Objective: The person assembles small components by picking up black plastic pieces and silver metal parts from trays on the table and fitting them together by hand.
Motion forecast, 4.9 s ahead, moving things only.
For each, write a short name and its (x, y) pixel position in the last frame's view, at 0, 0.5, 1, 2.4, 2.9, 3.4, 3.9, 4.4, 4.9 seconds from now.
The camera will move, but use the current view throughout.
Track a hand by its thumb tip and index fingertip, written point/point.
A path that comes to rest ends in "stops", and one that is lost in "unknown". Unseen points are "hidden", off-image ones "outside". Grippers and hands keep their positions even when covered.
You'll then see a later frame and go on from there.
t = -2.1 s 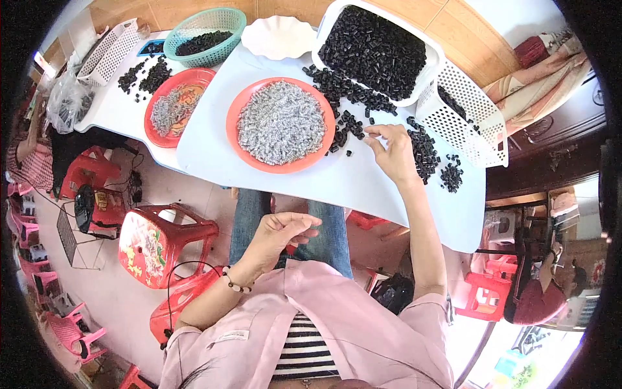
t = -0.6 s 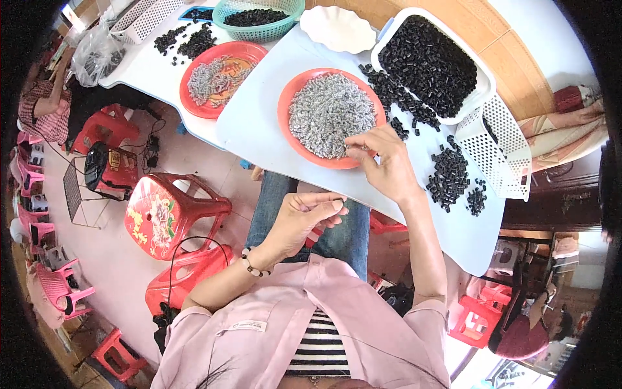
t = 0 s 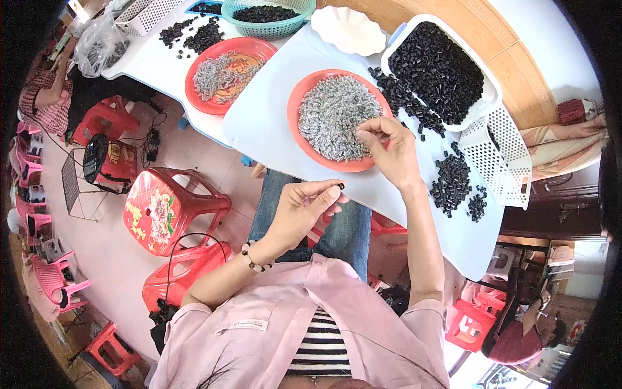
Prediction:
black plastic barrel housing: (341, 186) (359, 194) (358, 205) (356, 217) (355, 216) (353, 215) (363, 226) (361, 230) (362, 235)
small silver spring: (358, 133) (369, 188) (364, 204) hidden hidden hidden hidden hidden hidden
small black plastic plunger: hidden hidden hidden hidden (407, 147) (405, 155) (375, 229) (370, 231) (370, 237)
left hand: (335, 191)/(344, 183) (354, 200)/(365, 187) (353, 210)/(361, 197) (352, 221)/(358, 214) unknown
right hand: (361, 137)/(361, 134) (370, 190)/(370, 183) (368, 207)/(369, 201) (412, 152)/(414, 148) (412, 151)/(414, 150) (406, 158)/(408, 155) (377, 236)/(380, 226) (370, 236)/(374, 229) (369, 244)/(375, 238)

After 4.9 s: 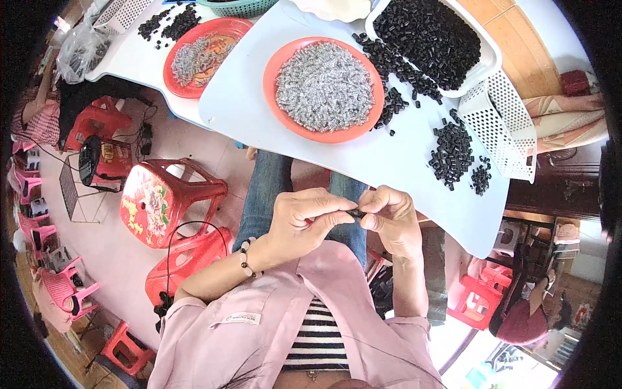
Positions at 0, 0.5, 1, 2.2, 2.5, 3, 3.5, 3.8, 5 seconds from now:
black plastic barrel housing: (353, 212) (351, 225) (346, 210) (348, 219) (344, 212) (344, 211) (354, 207) hidden hidden
small black plastic plunger: (362, 214) (356, 225) (352, 211) (350, 209) (349, 209) (348, 208) hidden hidden hidden
left hand: (347, 217)/(352, 204) (333, 223)/(353, 215) (339, 217)/(345, 202) (343, 226)/(349, 212) (341, 220)/(342, 205) (341, 220)/(344, 205) (347, 220)/(351, 203) (345, 221)/(347, 208) (349, 201)/(352, 188)
right hand: (361, 223)/(368, 215) (355, 232)/(362, 224) (369, 217)/(351, 203) (362, 215)/(340, 212) (378, 201)/(344, 215) (374, 202)/(358, 210) (358, 209)/(357, 208) (487, 139)/(484, 137) (414, 131)/(415, 125)

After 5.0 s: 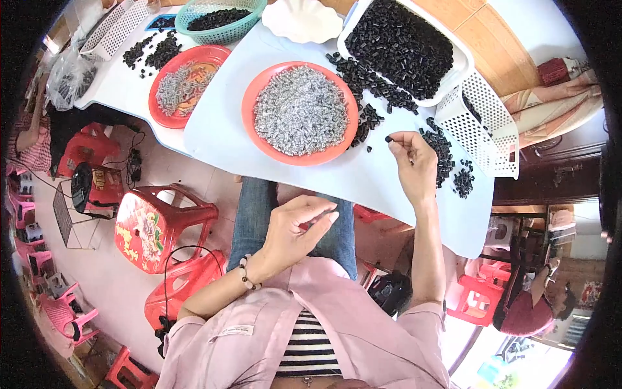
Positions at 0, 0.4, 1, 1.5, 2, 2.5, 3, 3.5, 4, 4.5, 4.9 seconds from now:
black plastic barrel housing: (389, 139) (346, 202) hidden hidden (305, 162) hidden hidden hidden (326, 194) (328, 205) (339, 214)
small silver spring: hidden hidden hidden (328, 137) (334, 120) (321, 122) (315, 114) (314, 115) (332, 191) (331, 202) (344, 212)
left hand: (332, 218)/(334, 206) (338, 215)/(346, 193) (309, 213)/(313, 201) (304, 208)/(310, 201) (297, 166)/(307, 158) (314, 135)/(316, 121) (307, 121)/(312, 126) (309, 123)/(311, 119) (315, 182)/(335, 198) (321, 194)/(331, 215) (335, 216)/(346, 208)
right hand: (392, 145)/(393, 139) (353, 207)/(351, 197) (347, 162)/(346, 155) (336, 134)/(335, 131) (338, 121)/(332, 124) (328, 118)/(325, 125) (324, 118)/(324, 117) (322, 117)/(321, 114) (338, 186)/(340, 184) (337, 211)/(335, 195) (341, 221)/(342, 207)

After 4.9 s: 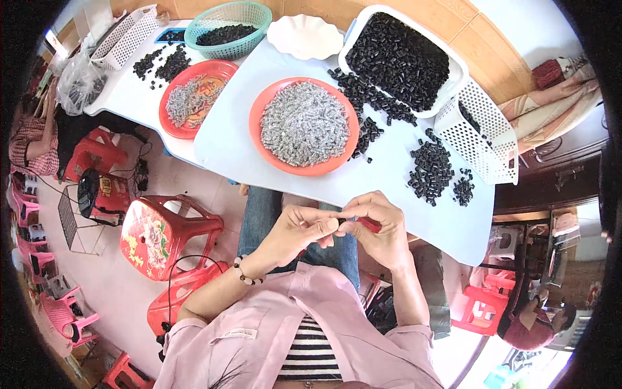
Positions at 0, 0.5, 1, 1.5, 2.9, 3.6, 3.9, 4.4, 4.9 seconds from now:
black plastic barrel housing: (340, 221) (339, 224) (338, 227) (337, 231) (339, 244) (328, 240) stops
small black plastic plunger: (369, 159) (369, 159) (370, 159) (351, 227) (340, 247) (332, 242) (335, 243) stops
left hand: (336, 223)/(347, 216) (333, 219)/(341, 214) (330, 226)/(337, 219) (337, 238)/(341, 221) (327, 249)/(334, 238) (324, 246)/(331, 233) stops
right hand: (342, 228)/(343, 214) (377, 176)/(376, 167) (372, 165)/(373, 157) (353, 233)/(355, 221) (340, 252)/(351, 240) (338, 248)/(342, 240) stops

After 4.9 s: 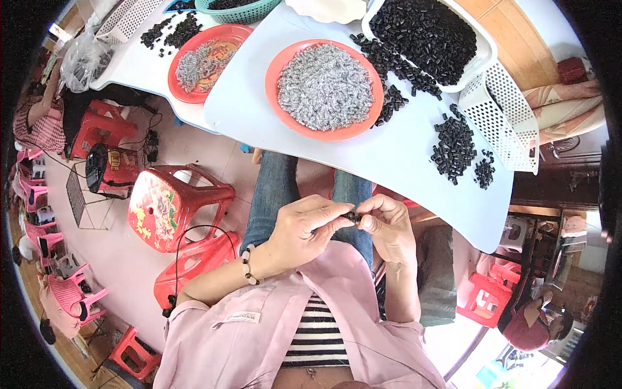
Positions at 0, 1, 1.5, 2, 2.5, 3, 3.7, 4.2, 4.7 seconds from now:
black plastic barrel housing: (350, 216) (351, 223) (352, 227) (349, 219) (349, 221) (347, 220) (351, 233) (347, 226) (350, 230)
small black plastic plunger: (358, 217) (356, 224) (355, 228) (356, 222) (365, 222) (356, 221) (355, 234) hidden hidden
left hand: (344, 222)/(350, 205) (338, 225)/(350, 212) (330, 227)/(353, 218) (348, 225)/(351, 217) (344, 225)/(348, 213) (342, 226)/(346, 213) (332, 234)/(352, 221) (327, 230)/(348, 215) (331, 233)/(352, 220)
right hand: (362, 221)/(360, 210) (357, 227)/(359, 220) (353, 231)/(359, 227) (353, 231)/(360, 220) (372, 224)/(368, 223) (367, 222)/(362, 227) (357, 235)/(357, 235) (351, 228)/(355, 227) (355, 231)/(357, 230)

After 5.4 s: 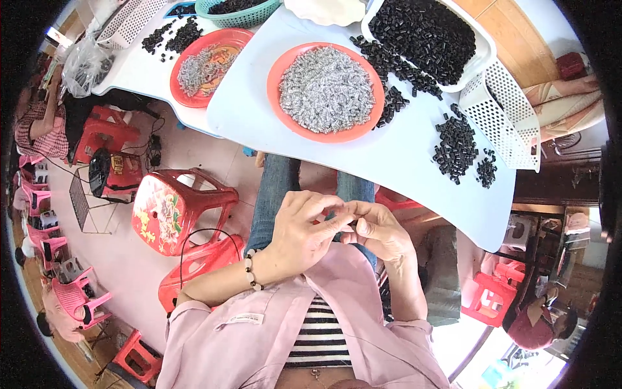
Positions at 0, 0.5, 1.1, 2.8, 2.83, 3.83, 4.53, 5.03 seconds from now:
black plastic barrel housing: hidden hidden hidden hidden hidden (388, 172) (344, 189) (320, 174)
left hand: (332, 228)/(354, 214) (344, 228)/(354, 214) (345, 232)/(349, 218) (339, 218)/(343, 210) (340, 219)/(344, 211) (355, 197)/(361, 183) (344, 202)/(349, 186) (323, 180)/(327, 169)
right hand: (361, 220)/(340, 214) (368, 217)/(342, 215) (357, 220)/(336, 217) (455, 117)/(454, 114) (436, 123)/(436, 120) (394, 171)/(386, 167) (349, 184)/(345, 177) (344, 147)/(342, 131)

